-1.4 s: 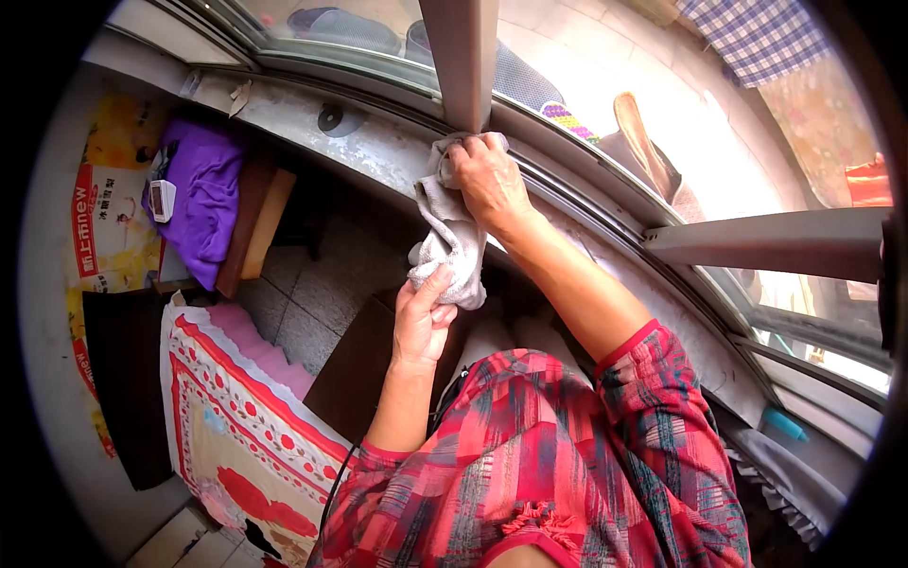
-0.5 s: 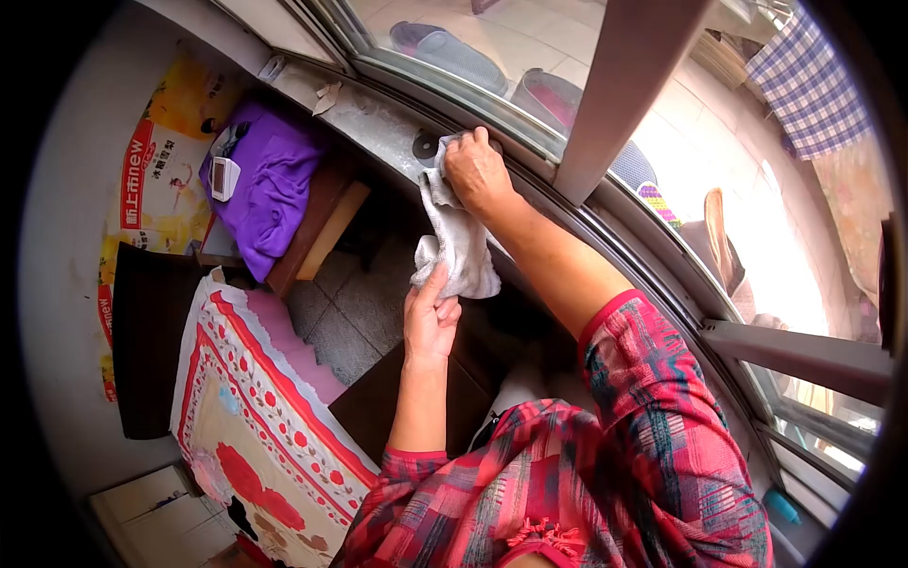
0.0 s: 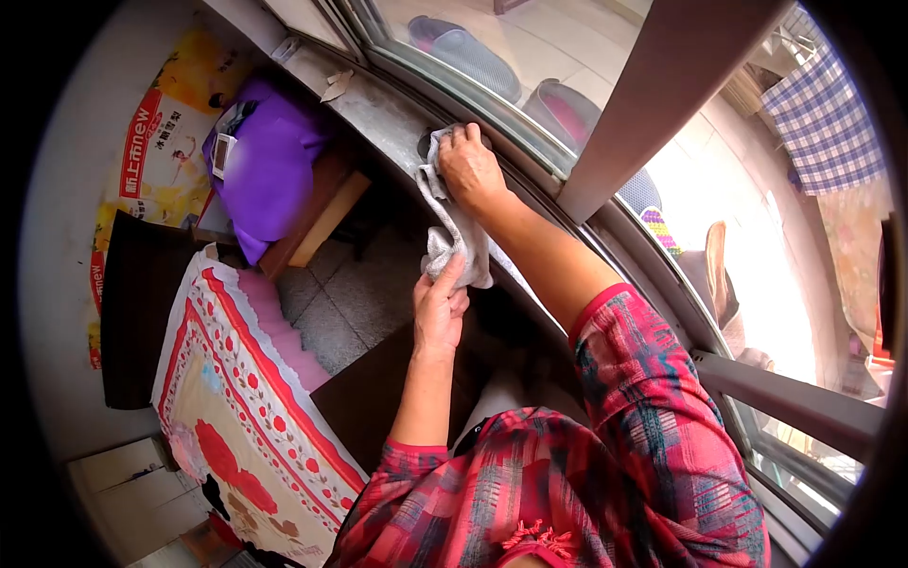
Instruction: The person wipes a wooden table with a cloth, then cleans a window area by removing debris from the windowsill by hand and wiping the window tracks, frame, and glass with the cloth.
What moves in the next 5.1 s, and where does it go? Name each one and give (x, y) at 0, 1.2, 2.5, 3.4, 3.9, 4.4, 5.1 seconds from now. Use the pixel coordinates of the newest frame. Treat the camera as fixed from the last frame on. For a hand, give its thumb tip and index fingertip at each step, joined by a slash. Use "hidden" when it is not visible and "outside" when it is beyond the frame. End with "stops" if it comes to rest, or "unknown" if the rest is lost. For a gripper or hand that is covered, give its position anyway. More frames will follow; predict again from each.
light grey cloth: (454, 224) (374, 172) (345, 121) (349, 121) (367, 155) (338, 143) (409, 175)
thin toothpick-like stick: hidden hidden hidden hidden hidden (609, 282) (638, 351)
left hand: (457, 257)/(455, 257) (349, 167)/(352, 168) (333, 143)/(344, 146) (333, 114)/(367, 118) (332, 138)/(349, 149) (343, 173)/(372, 140) (362, 168)/(413, 145)
right hand: (450, 157)/(451, 144) (394, 121)/(398, 113) (373, 97)/(368, 78) (331, 154)/(358, 105) (361, 158)/(398, 128) (302, 171)/(366, 118) (644, 361)/(647, 363)

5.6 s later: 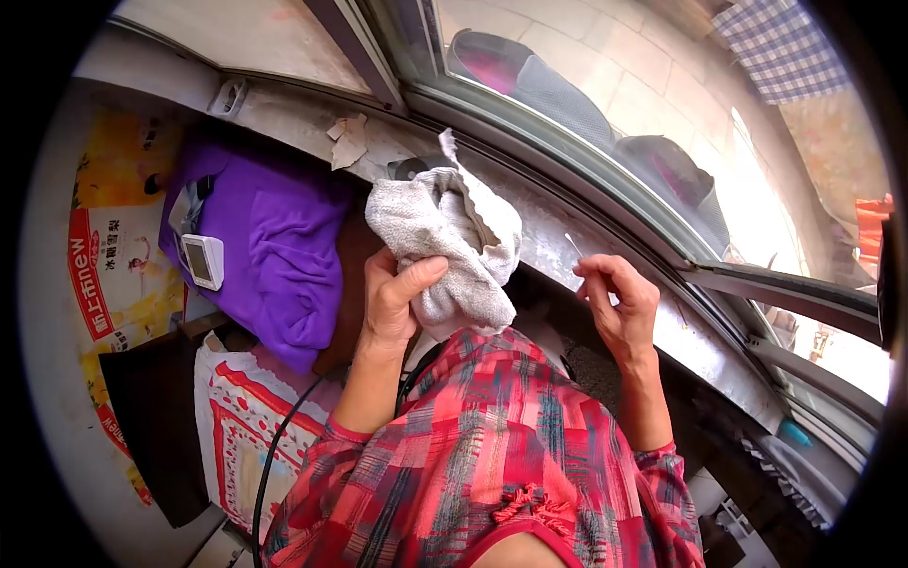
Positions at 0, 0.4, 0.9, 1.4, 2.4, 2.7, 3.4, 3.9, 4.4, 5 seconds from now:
light grey cloth: (447, 244) (369, 225) (343, 208) (345, 204) (384, 172) (400, 155) (447, 159) (416, 146) (442, 152) (408, 147)
thin toothpick-like stick: (575, 246) (426, 123) (405, 123) (428, 129) (474, 144) (455, 134) (480, 140) (499, 145) (492, 142) (484, 138)
left hand: (436, 262)/(441, 233) (356, 244)/(369, 218) (332, 225)/(345, 205) (333, 218)/(349, 201) (375, 186)/(381, 168) (407, 165)/(399, 149) (459, 172)/(447, 150) (429, 169)/(412, 147) (451, 162)/(441, 148) (412, 167)/(403, 151)
right hand: (590, 271)/(584, 264) (476, 146)/(458, 127) (440, 132)/(434, 124) (466, 144)/(464, 141) (501, 161)/(499, 154) (485, 154)/(482, 146) (489, 189)/(489, 182) (520, 170)/(518, 165) (479, 153)/(481, 155) (507, 158)/(506, 156)

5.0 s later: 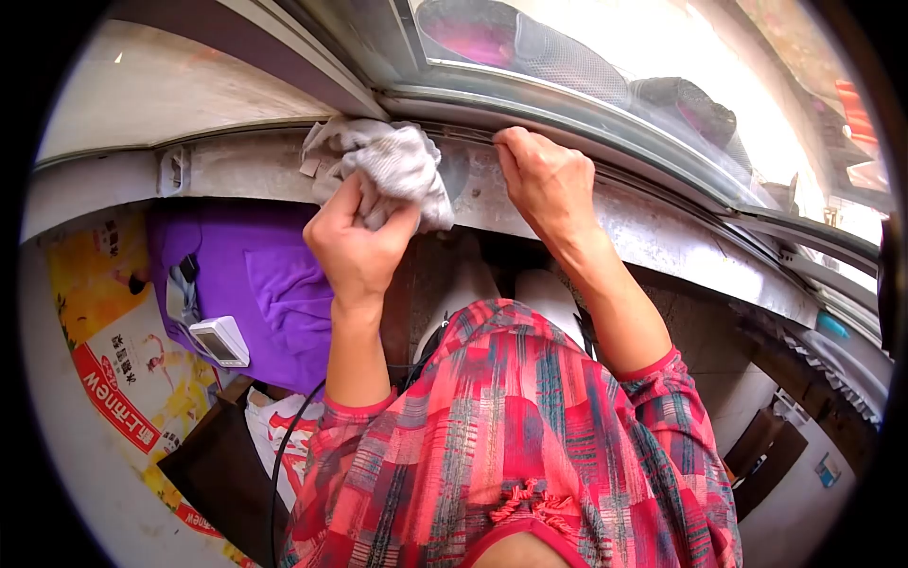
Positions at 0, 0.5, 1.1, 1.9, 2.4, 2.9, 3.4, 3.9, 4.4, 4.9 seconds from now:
light grey cloth: (390, 170) (417, 169) (379, 187) (407, 239) (351, 213) (325, 209) (380, 156) (344, 209) (375, 164) (369, 212)
thin toothpick-like stick: (484, 136) (485, 138) (487, 141) (456, 201) (502, 159) (479, 138) (433, 130) (475, 173) (442, 132) (453, 208)
left hand: (404, 193)/(386, 177) (438, 191)/(424, 168) (393, 203)/(374, 181) (412, 254)/(406, 224) (350, 219)/(339, 197) (318, 223)/(305, 199) (401, 163)/(381, 149) (345, 225)/(335, 204) (394, 177)/(373, 153) (381, 235)/(369, 212)
right hand: (510, 143)/(507, 142) (464, 173)/(465, 167) (516, 155)/(513, 149) (472, 198)/(465, 194) (537, 172)/(522, 160) (501, 149)/(506, 148) (448, 138)/(450, 132) (503, 180)/(506, 174) (460, 140)/(462, 133) (484, 214)/(483, 207)

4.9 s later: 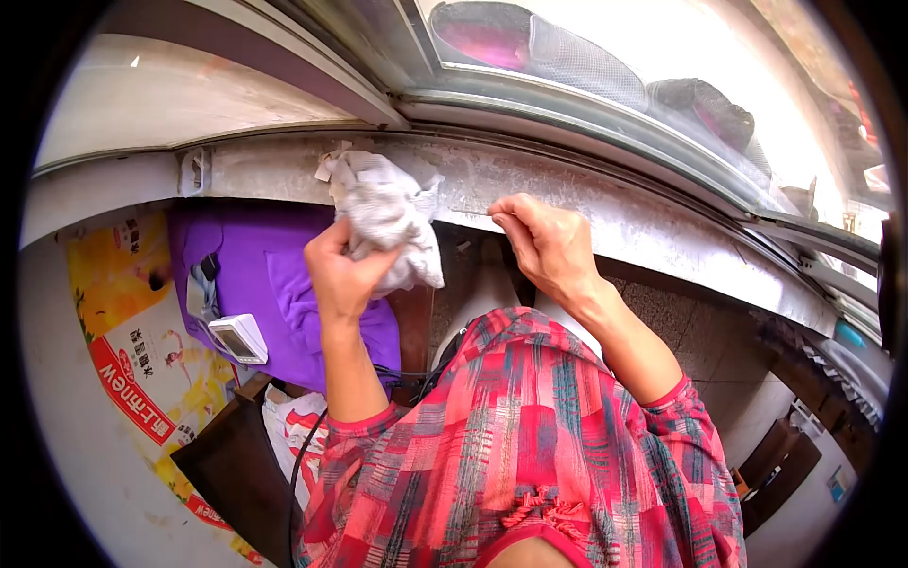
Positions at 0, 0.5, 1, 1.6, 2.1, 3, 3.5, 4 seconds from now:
light grey cloth: (386, 216) (396, 175) (420, 161) (365, 216) (445, 158) (711, 230) (471, 232) (394, 259)
thin toothpick-like stick: (470, 213) (486, 143) (487, 182) (487, 229) (554, 284) (727, 299) (666, 251) (664, 239)
left hand: (398, 239)/(386, 215) (414, 185)/(394, 163) (445, 185)/(425, 171) (384, 243)/(366, 226) (492, 165)/(473, 166) (715, 266)/(714, 250) (436, 266)/(418, 206) (334, 303)/(315, 226)
right hand: (500, 219)/(499, 212) (515, 150)/(514, 149) (467, 140)/(467, 137) (515, 224)/(520, 223) (586, 285)/(587, 282) (748, 311)/(741, 311) (694, 261)/(690, 261) (691, 265)/(696, 245)

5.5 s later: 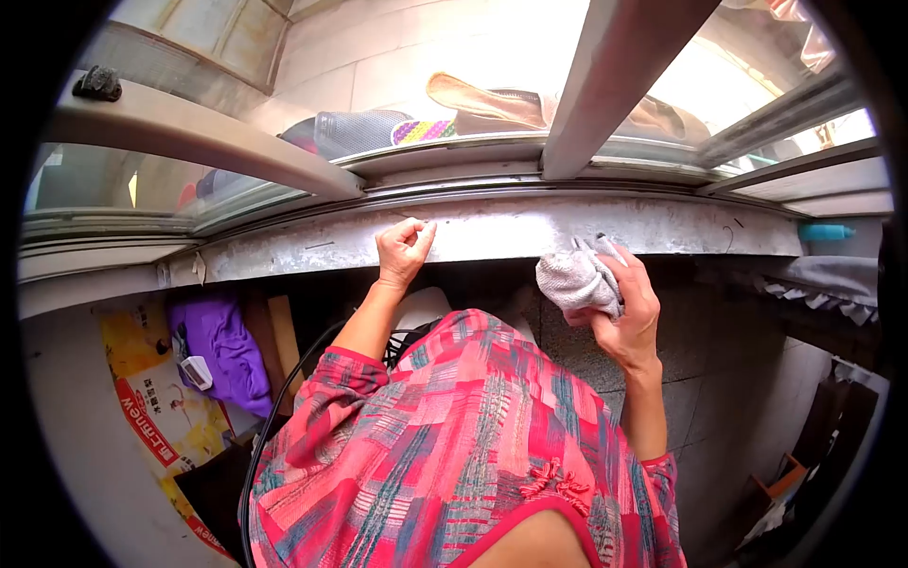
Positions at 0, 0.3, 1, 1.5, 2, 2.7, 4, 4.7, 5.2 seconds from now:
light grey cloth: (582, 280) (520, 235) (499, 212) (483, 206) (426, 213) (544, 266) (713, 334) (733, 326) (563, 230)
left hand: (432, 225)/(424, 234) (433, 216)/(428, 228) (431, 215)/(425, 227) (428, 217)/(421, 229) (422, 223)/(424, 216) (216, 265)/(244, 278) (636, 315)/(632, 291) (660, 359)/(670, 337) (526, 268)/(528, 246)
right hand: (591, 301)/(601, 256) (556, 250)/(540, 220) (523, 219)/(515, 194) (509, 192)/(491, 172) (452, 200)/(435, 185) (573, 261)/(551, 249) (778, 316)/(766, 320) (791, 321)/(782, 305) (596, 214)/(589, 200)

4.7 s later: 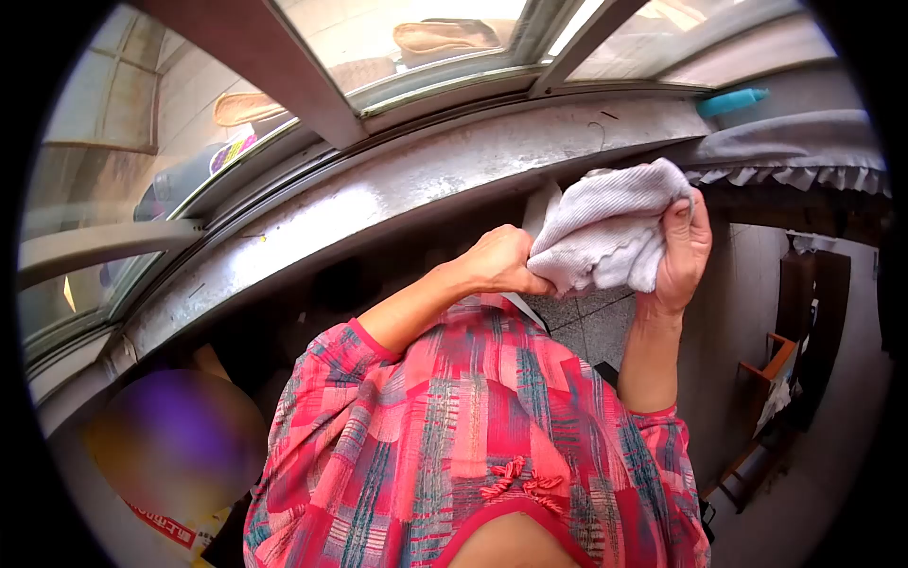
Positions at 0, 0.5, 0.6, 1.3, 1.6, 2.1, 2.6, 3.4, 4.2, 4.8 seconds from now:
light grey cloth: (607, 230) (351, 196) (354, 195) (478, 183) (466, 201) (504, 204) (584, 221) (614, 230) (677, 231) (774, 127)
left hand: (536, 294)/(544, 265) (313, 251)/(321, 227) (326, 251)/(332, 235) (451, 239)/(454, 223) (371, 255)/(406, 222) (465, 242)/(470, 186) (564, 267)/(547, 196) (614, 276)/(595, 234) (701, 250)/(685, 215) (408, 295)/(421, 276)
right hand: (681, 199)/(660, 183) (390, 163)/(376, 153) (398, 159)/(385, 149) (538, 146)/(534, 127) (580, 165)/(577, 165) (596, 153)/(594, 161) (681, 190)/(672, 191) (614, 116)/(618, 112) (655, 289)/(661, 182) (775, 93)/(822, 76)

